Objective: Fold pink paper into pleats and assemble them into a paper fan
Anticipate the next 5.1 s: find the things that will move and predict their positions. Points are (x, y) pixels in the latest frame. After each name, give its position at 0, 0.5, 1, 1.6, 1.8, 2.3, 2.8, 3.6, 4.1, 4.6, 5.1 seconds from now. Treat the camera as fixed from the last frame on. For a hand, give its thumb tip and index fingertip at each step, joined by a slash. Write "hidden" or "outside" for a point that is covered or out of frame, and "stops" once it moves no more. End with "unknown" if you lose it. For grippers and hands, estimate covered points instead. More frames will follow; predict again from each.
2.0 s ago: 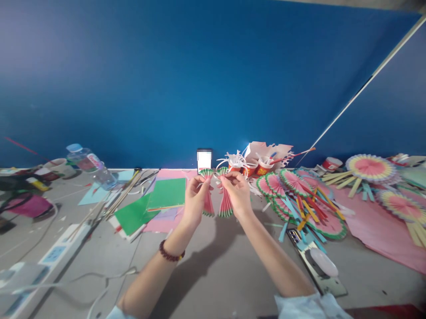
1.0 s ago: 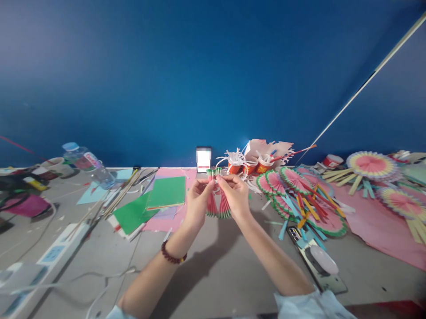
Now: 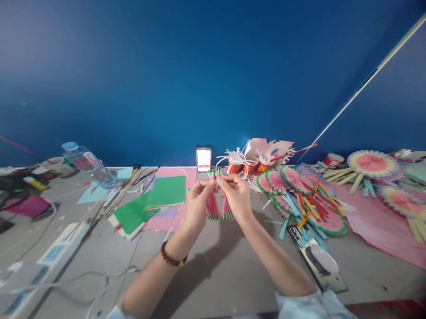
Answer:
pleated pink paper with green edges: (218, 194) (218, 194) (219, 194) (218, 193) (218, 193) (218, 193) (217, 194) (211, 192) (207, 189) (209, 189) (204, 183)
left hand: (215, 181)/(211, 189) (217, 182)/(212, 188) (217, 183)/(213, 188) (217, 183)/(213, 187) (217, 183)/(214, 186) (218, 184)/(213, 183) (216, 183)/(211, 183) (208, 179)/(200, 178) (205, 177)/(195, 176) (207, 179)/(201, 178) (200, 174)/(192, 175)
right hand: (218, 178)/(219, 182) (218, 179)/(219, 183) (219, 179)/(219, 183) (219, 179)/(217, 181) (218, 180)/(216, 180) (219, 182)/(217, 178) (218, 186)/(212, 177) (214, 200)/(207, 172) (212, 196)/(205, 173) (216, 200)/(211, 173) (207, 206)/(204, 177)

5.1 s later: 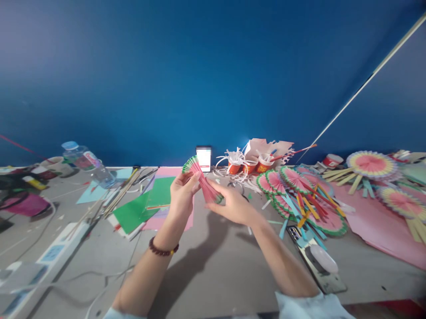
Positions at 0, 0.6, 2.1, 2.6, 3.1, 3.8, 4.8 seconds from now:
pleated pink paper with green edges: (204, 182) (199, 178) (199, 174) (196, 171) (197, 169) (195, 172) (199, 177)
left hand: (200, 173)/(192, 174) (195, 170)/(188, 170) (204, 176)/(199, 178) (202, 173)/(193, 182) (204, 174)/(200, 174) (207, 181)/(206, 181) (207, 181)/(206, 183)
right hand: (207, 205)/(204, 176) (212, 196)/(204, 183) (212, 194)/(208, 183) (204, 196)/(206, 176) (215, 190)/(208, 179) (212, 189)/(204, 191) (211, 189)/(205, 195)

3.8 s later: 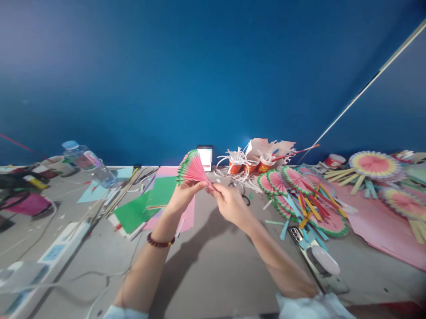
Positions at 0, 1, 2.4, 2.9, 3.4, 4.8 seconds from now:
pleated pink paper with green edges: (197, 173) (201, 179) (223, 190) (223, 196) (221, 200) (220, 189)
left hand: (209, 183)/(208, 183) (209, 183)/(208, 185) (226, 190)/(225, 197) (230, 193)/(228, 199) (231, 192)/(230, 197) (221, 184)/(222, 184)
right hand: (214, 191)/(206, 193) (213, 191)/(207, 196) (221, 194)/(218, 180) (230, 180)/(229, 177) (226, 181)/(224, 180) (224, 182)/(224, 176)

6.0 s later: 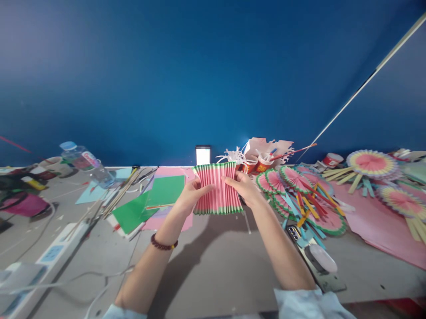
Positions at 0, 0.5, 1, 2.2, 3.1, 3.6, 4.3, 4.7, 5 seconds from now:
pleated pink paper with green edges: (217, 189) (215, 188) (219, 193) (217, 194) (220, 196) (219, 196) (209, 197) (208, 198) (202, 193)
left hand: (217, 185)/(215, 183) (217, 189)/(216, 187) (220, 194)/(219, 194) (222, 196)/(219, 194) (221, 194)/(218, 192) (221, 193)/(219, 191) (213, 186)/(212, 178) unknown
right hand: (222, 177)/(221, 176) (241, 165)/(227, 178) (224, 188)/(222, 187) (223, 188)/(221, 188) (223, 187)/(222, 188) (223, 185)/(223, 188) (217, 186)/(218, 184) (217, 186)/(216, 184) (213, 188)/(213, 188)

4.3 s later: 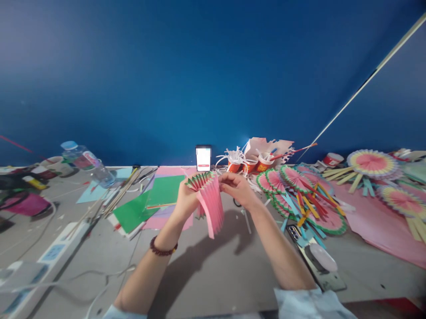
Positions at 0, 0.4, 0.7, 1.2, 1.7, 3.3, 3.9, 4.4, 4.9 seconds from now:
pleated pink paper with green edges: (209, 197) (208, 198) (202, 193) (204, 192) (197, 187) (206, 182) (208, 187) stops
right hand: (217, 186)/(218, 184) (217, 186)/(216, 184) (213, 188)/(213, 188) (216, 188)/(215, 189) (215, 189)/(214, 191) (213, 189)/(214, 181) (212, 188)/(209, 182) (209, 195)/(206, 191) (208, 193)/(207, 189)

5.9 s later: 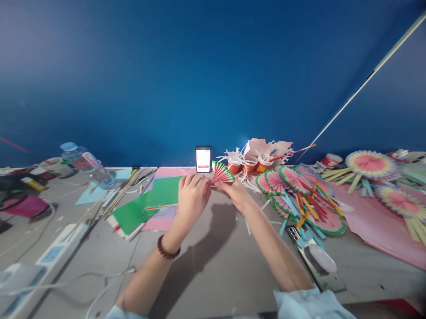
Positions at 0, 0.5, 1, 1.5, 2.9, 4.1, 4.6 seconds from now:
pleated pink paper with green edges: (214, 180) (214, 181) (225, 191) (225, 192) (216, 205) (204, 205) (204, 205)
left hand: (207, 185)/(210, 183) (203, 183)/(209, 183) (217, 191)/(218, 193) (216, 191)/(216, 195) (211, 195)/(207, 192) (225, 245)/(228, 238) (227, 259)/(228, 249)
right hand: (215, 182)/(215, 178) (222, 174)/(219, 172) (226, 175)/(227, 177) (230, 173)/(230, 174) (224, 190)/(225, 192) (115, 238)/(132, 218) unknown

